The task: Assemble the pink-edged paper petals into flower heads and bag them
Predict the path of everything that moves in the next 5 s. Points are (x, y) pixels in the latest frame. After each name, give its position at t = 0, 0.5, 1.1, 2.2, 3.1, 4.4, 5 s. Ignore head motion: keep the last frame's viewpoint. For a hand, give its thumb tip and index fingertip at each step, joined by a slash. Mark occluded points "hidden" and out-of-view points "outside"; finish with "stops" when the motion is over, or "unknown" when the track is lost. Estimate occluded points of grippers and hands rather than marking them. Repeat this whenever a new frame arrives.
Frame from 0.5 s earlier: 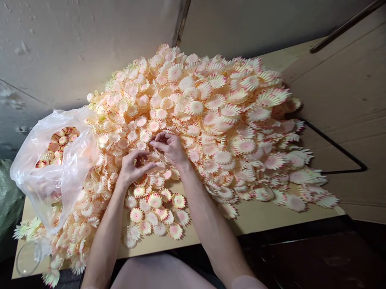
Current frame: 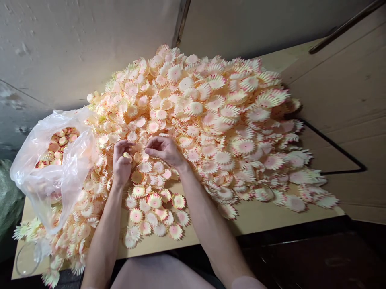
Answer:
layered paper flower head: (127, 156) (135, 156) (142, 150) (144, 152) (142, 152) stops
left hand: (131, 152)/(128, 144) (143, 158)/(137, 156) (140, 154)/(138, 153) (146, 156)/(142, 152) (139, 152)/(140, 153) (143, 156)/(139, 153) (143, 154)/(142, 160)
right hand: (146, 152)/(148, 149) (146, 161)/(143, 153) (146, 152)/(145, 148) (146, 156)/(147, 156) (144, 155)/(148, 157) (145, 152)/(144, 155) (143, 159)/(144, 156)

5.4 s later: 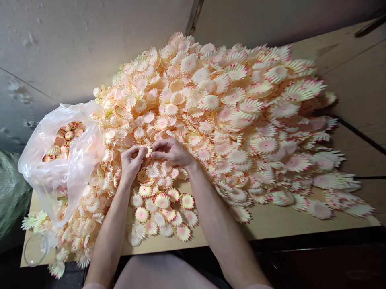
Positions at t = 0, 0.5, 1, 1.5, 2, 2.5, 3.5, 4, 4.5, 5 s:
layered paper flower head: (148, 151) (145, 152) (138, 147) (143, 147) (135, 148) (136, 149) (146, 147) (146, 148) (142, 150) (146, 150)
left hand: (147, 148)/(146, 155) (145, 146)/(141, 160) (143, 147)/(140, 149) (145, 145)/(142, 158) (141, 144)/(140, 146) (145, 148)/(138, 143) (146, 146)/(144, 158) (153, 149)/(149, 146) (149, 148)/(148, 149) (149, 147)/(147, 158)
right hand: (151, 157)/(151, 154) (150, 154)/(151, 156) (160, 137)/(163, 145) (149, 156)/(150, 155) (155, 143)/(154, 140) (155, 139)/(153, 140) (149, 153)/(148, 147) (153, 140)/(154, 143) (165, 130)/(168, 139) (149, 154)/(147, 150)

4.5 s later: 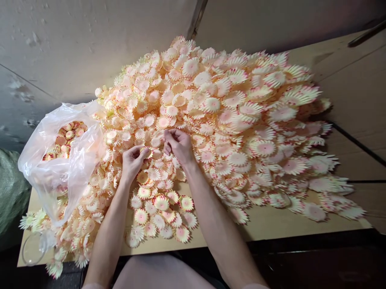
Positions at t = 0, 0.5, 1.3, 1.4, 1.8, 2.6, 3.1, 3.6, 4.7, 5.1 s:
left hand: (150, 149)/(148, 150) (150, 148)/(148, 159) (150, 147)/(149, 157) (151, 147)/(150, 156) (151, 147)/(151, 155) (153, 151)/(154, 149) (152, 148)/(149, 153) (152, 149)/(151, 151) (152, 148)/(145, 162) (153, 149)/(149, 156)
right hand: (166, 131)/(168, 140) (149, 155)/(147, 150) (152, 150)/(147, 147) (152, 151)/(149, 148) (150, 154)/(151, 149) (151, 149)/(152, 148) (150, 155)/(150, 149) (150, 152)/(150, 149) (152, 154)/(153, 148) (151, 151)/(152, 151)

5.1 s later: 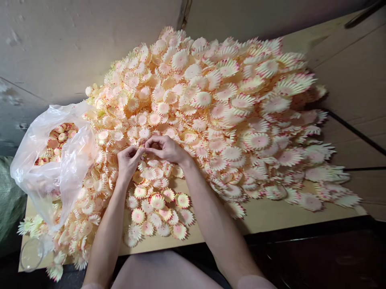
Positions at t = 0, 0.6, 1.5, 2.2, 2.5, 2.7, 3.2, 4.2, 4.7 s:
right hand: (144, 150)/(146, 150) (153, 131)/(155, 133) (142, 153)/(145, 153) (146, 147)/(146, 143) (144, 151)/(142, 147) (145, 147)/(145, 148) (147, 138)/(147, 139) (146, 152)/(146, 147) (143, 151)/(143, 149)

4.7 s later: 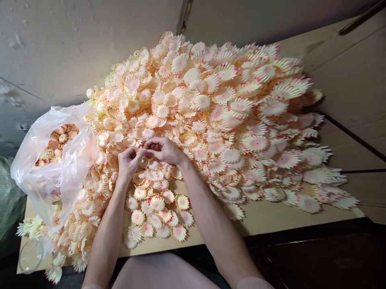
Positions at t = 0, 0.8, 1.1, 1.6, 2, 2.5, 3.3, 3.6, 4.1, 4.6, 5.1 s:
left hand: (145, 149)/(138, 160) (146, 150)/(142, 151) (143, 149)/(138, 157) (144, 148)/(139, 160) (149, 151)/(139, 161) (149, 152)/(140, 159) (143, 148)/(140, 159) (147, 150)/(138, 159) (146, 150)/(141, 161) (144, 150)/(140, 157) (145, 149)/(144, 159)
right hand: (143, 153)/(143, 151) (151, 135)/(150, 137) (146, 152)/(150, 147) (144, 156)/(140, 149) (143, 151)/(142, 149) (143, 150)/(143, 150) (143, 156)/(142, 152) (144, 147)/(147, 147) (148, 137)/(150, 138) (145, 149)/(151, 145) (146, 157)/(142, 150)

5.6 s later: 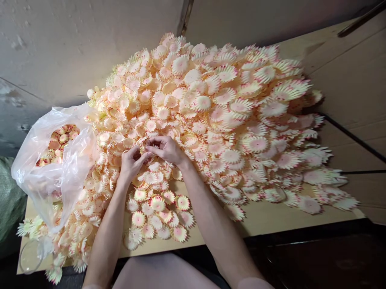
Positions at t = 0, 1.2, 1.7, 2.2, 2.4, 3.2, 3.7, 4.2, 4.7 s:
left hand: (150, 152)/(140, 161) (148, 153)/(145, 155) (141, 147)/(137, 161) (147, 151)/(140, 162) (150, 153)/(140, 162) (147, 150)/(141, 160) (146, 150)/(145, 151) (139, 148)/(137, 160) (145, 151)/(136, 161)
right hand: (145, 149)/(146, 150) (158, 127)/(159, 133) (148, 149)/(153, 148) (145, 156)/(143, 152) (145, 155)/(145, 153) (149, 140)/(150, 140) (151, 134)/(154, 145) (142, 157)/(147, 149) (143, 158)/(140, 153)

